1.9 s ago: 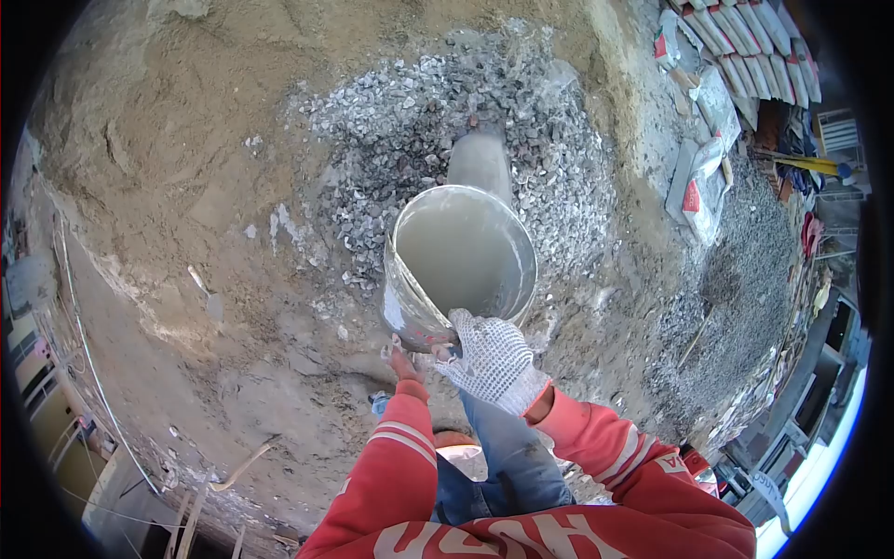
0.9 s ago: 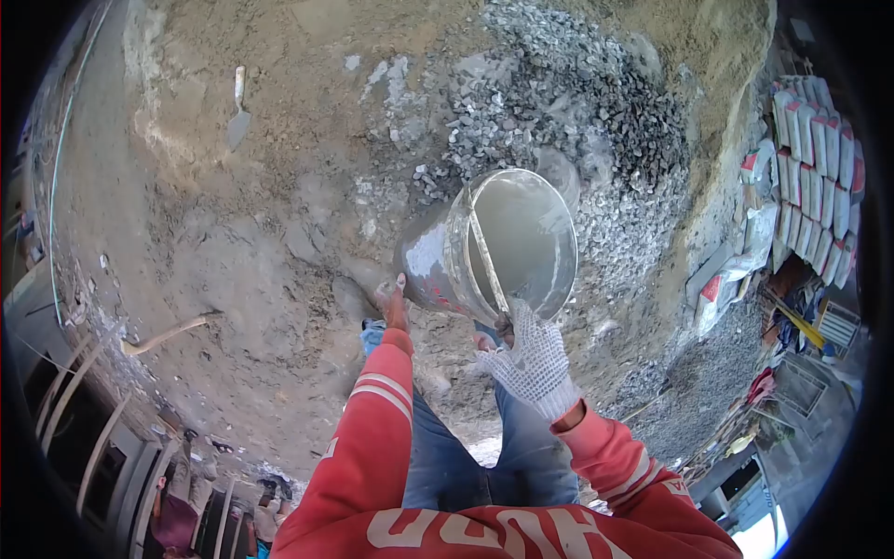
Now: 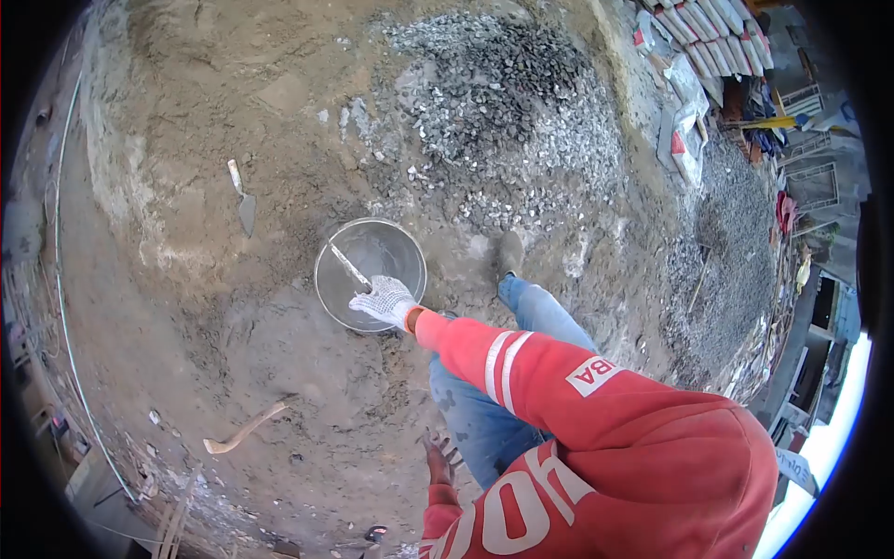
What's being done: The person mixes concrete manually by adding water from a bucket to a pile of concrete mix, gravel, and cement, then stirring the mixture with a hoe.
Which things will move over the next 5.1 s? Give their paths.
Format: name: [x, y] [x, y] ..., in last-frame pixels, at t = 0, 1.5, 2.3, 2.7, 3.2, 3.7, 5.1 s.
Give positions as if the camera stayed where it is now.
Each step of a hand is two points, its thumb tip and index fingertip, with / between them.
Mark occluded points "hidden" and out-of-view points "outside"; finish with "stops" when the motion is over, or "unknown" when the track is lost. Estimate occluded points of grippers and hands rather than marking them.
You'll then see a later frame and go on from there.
wooden-handled hoe: [697, 289] [697, 289] [697, 289] [700, 264] [742, 262] [698, 260] [541, 91]
left hand: [437, 436]/[428, 431] [818, 340]/[821, 336] [717, 262]/[714, 258] [706, 304]/[702, 303] [730, 285]/[725, 284] [687, 251]/[689, 252] [558, 103]/[545, 97]
right hand: [352, 305]/[374, 292] [675, 358]/[668, 361] [699, 328]/[696, 331] [692, 290]/[691, 291] [741, 286]/[741, 280] [732, 295]/[725, 281] [581, 182]/[579, 173]

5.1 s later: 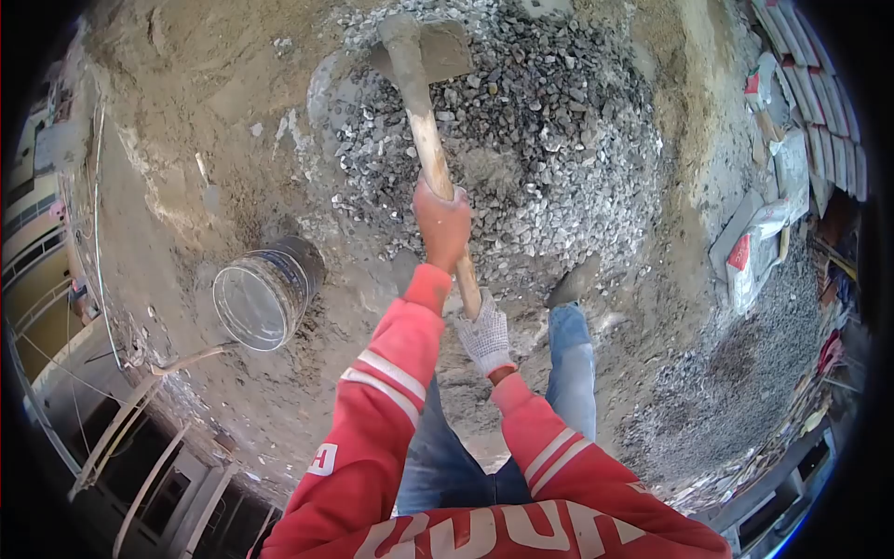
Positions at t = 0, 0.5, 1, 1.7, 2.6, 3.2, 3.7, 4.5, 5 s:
wooden-handled hoe: [433, 165] [415, 246] [468, 290] [422, 281] [370, 296] [388, 271] [500, 225] [587, 250] [500, 360]
left hand: [457, 190]/[438, 176] [425, 284]/[413, 263] [464, 296]/[454, 283] [435, 288]/[423, 279] [388, 312]/[376, 304] [411, 279]/[402, 276] [514, 247]/[502, 235] [592, 270]/[582, 258] [500, 369]/[488, 360]
right hand: [454, 318]/[478, 296] [375, 383]/[399, 376] [407, 365]/[418, 364] [397, 366]/[410, 361] [362, 402]/[382, 390] [387, 369]/[405, 362] [477, 338]/[497, 329] [531, 345]/[547, 334] [458, 447]/[478, 435]

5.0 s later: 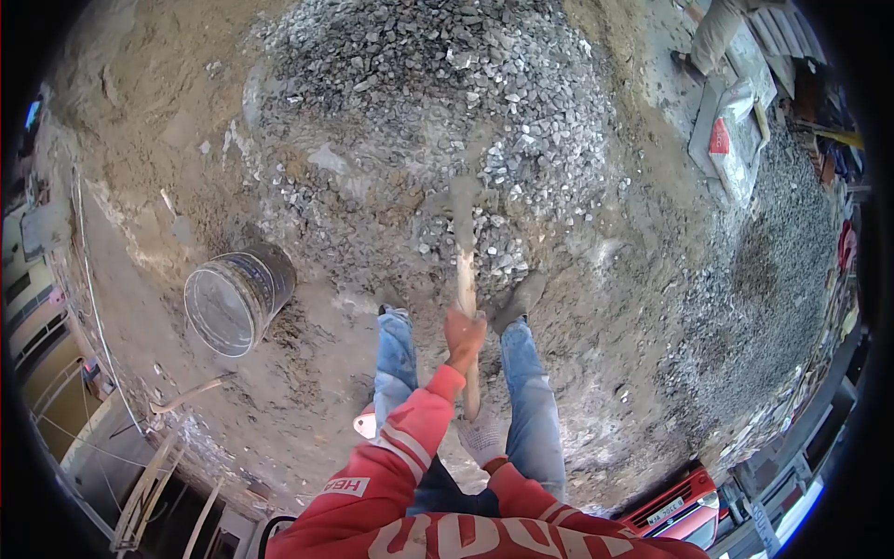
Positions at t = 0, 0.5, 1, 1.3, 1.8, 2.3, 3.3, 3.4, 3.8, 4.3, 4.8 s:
wooden-handled hoe: [467, 291] [389, 257] [226, 140] [293, 70] [337, 207] [362, 144] [446, 171] [433, 210] [377, 39] [448, 206] [388, 60]
left hand: [478, 310]/[463, 305] [399, 266]/[393, 262] [233, 166]/[224, 160] [323, 82]/[307, 87] [364, 219]/[353, 225] [377, 144]/[369, 151] [463, 190]/[448, 192] [451, 237]/[436, 236] [396, 31]/[363, 28] [464, 226]/[449, 222] [407, 71]/[389, 68]
right hand: [452, 417]/[476, 398] [367, 365]/[372, 355] [295, 298]/[320, 259] [353, 176]/[372, 156] [392, 337]/[414, 303] [398, 236]/[417, 223] [445, 291]/[468, 283] [430, 346]/[457, 333] [430, 181]/[451, 150] [454, 341]/[479, 324] [424, 183]/[443, 168]

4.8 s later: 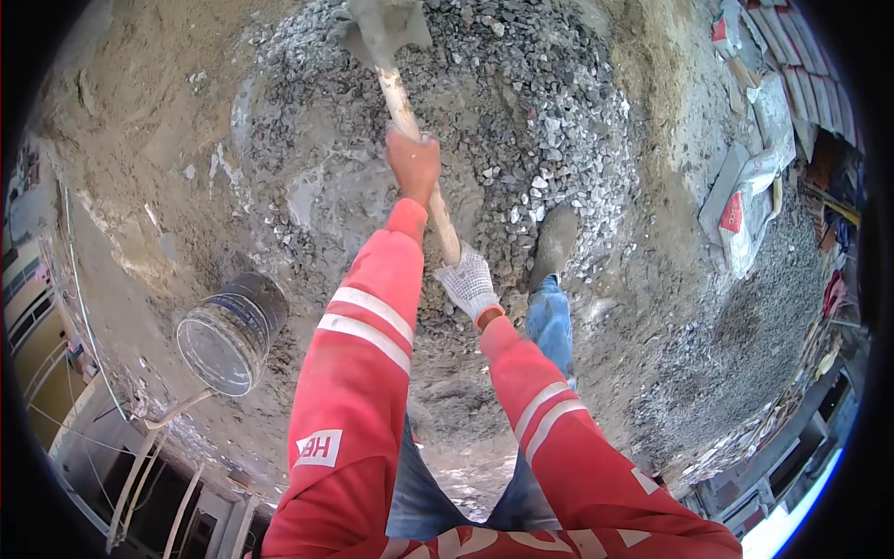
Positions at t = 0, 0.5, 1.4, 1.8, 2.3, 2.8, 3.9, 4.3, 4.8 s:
wooden-handled hoe: [407, 123] [440, 325] [523, 346] [563, 231] [542, 268] [495, 363] [491, 368] [426, 186] [453, 363]
left hand: [428, 145]/[407, 136] [452, 350]/[436, 340] [550, 354]/[537, 350] [560, 220]/[549, 219] [585, 307]/[568, 298] [510, 386]/[495, 378] [509, 389]/[495, 383] [448, 204]/[420, 189] [471, 381]/[452, 370]
right hand: [436, 278]/[456, 257] [431, 451]/[448, 436] [585, 434]/[595, 411] [588, 332]/[598, 319] [567, 394]/[584, 369] [490, 462]/[506, 446] [494, 471]/[508, 457] [450, 318]/[468, 299] [458, 468]/[477, 455]

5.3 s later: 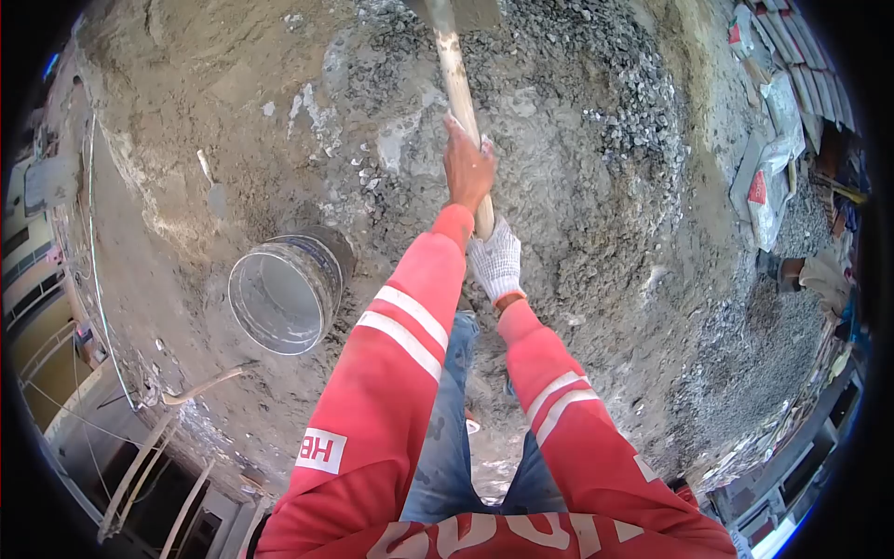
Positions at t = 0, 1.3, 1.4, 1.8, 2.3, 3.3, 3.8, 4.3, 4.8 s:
wooden-handled hoe: [461, 105] [477, 306] [473, 318] [519, 82] [416, 158] [430, 319] [532, 282] [529, 279] [518, 319]
left hand: [488, 148]/[444, 122] [491, 330]/[477, 322] [481, 341]/[468, 328] [489, 89]/[481, 71] [419, 164]/[411, 161] [456, 347]/[447, 339] [556, 312]/[545, 297] [524, 366]/[510, 348] [270, 343]/[258, 347]
right hand: [469, 235]/[487, 222] [449, 415]/[456, 415] [425, 421]/[436, 419] [401, 200]/[396, 195] [372, 257]/[383, 260] [426, 436]/[439, 431] [496, 380]/[504, 377] [524, 434]/[542, 419] [471, 369]/[482, 351]

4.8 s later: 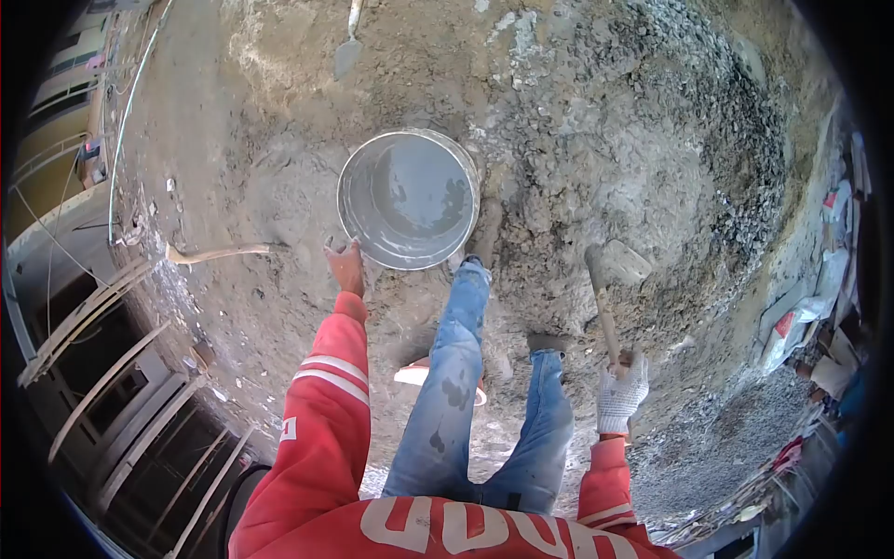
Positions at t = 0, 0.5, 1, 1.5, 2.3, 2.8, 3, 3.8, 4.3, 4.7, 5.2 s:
cement-stained bucket: [409, 198] [413, 201] [424, 209] [528, 268] [587, 229] [559, 223] [547, 216] [388, 146] [411, 153] stops
wooden-handled hoe: [609, 328] [609, 344] [609, 344] [609, 344] [609, 344] [609, 344] [609, 344] [609, 344] [606, 331] [564, 327] outside
left hand: [355, 240]/[333, 239] [326, 222]/[331, 223] [333, 239]/[350, 244] [423, 253]/[438, 253] [478, 224]/[459, 224] [460, 220]/[434, 219] [445, 214]/[424, 215] [279, 201]/[294, 189] [474, 296]/[472, 279] [593, 309]/[587, 310] outside
right hand: [605, 362]/[623, 350] [503, 196]/[492, 201] [338, 280]/[376, 279] [465, 419]/[498, 391] [612, 271]/[632, 277] [580, 262]/[605, 265] [557, 257]/[585, 261] [293, 215]/[327, 197] [617, 400]/[629, 391] [536, 458]/[549, 451] [531, 104]/[558, 94]

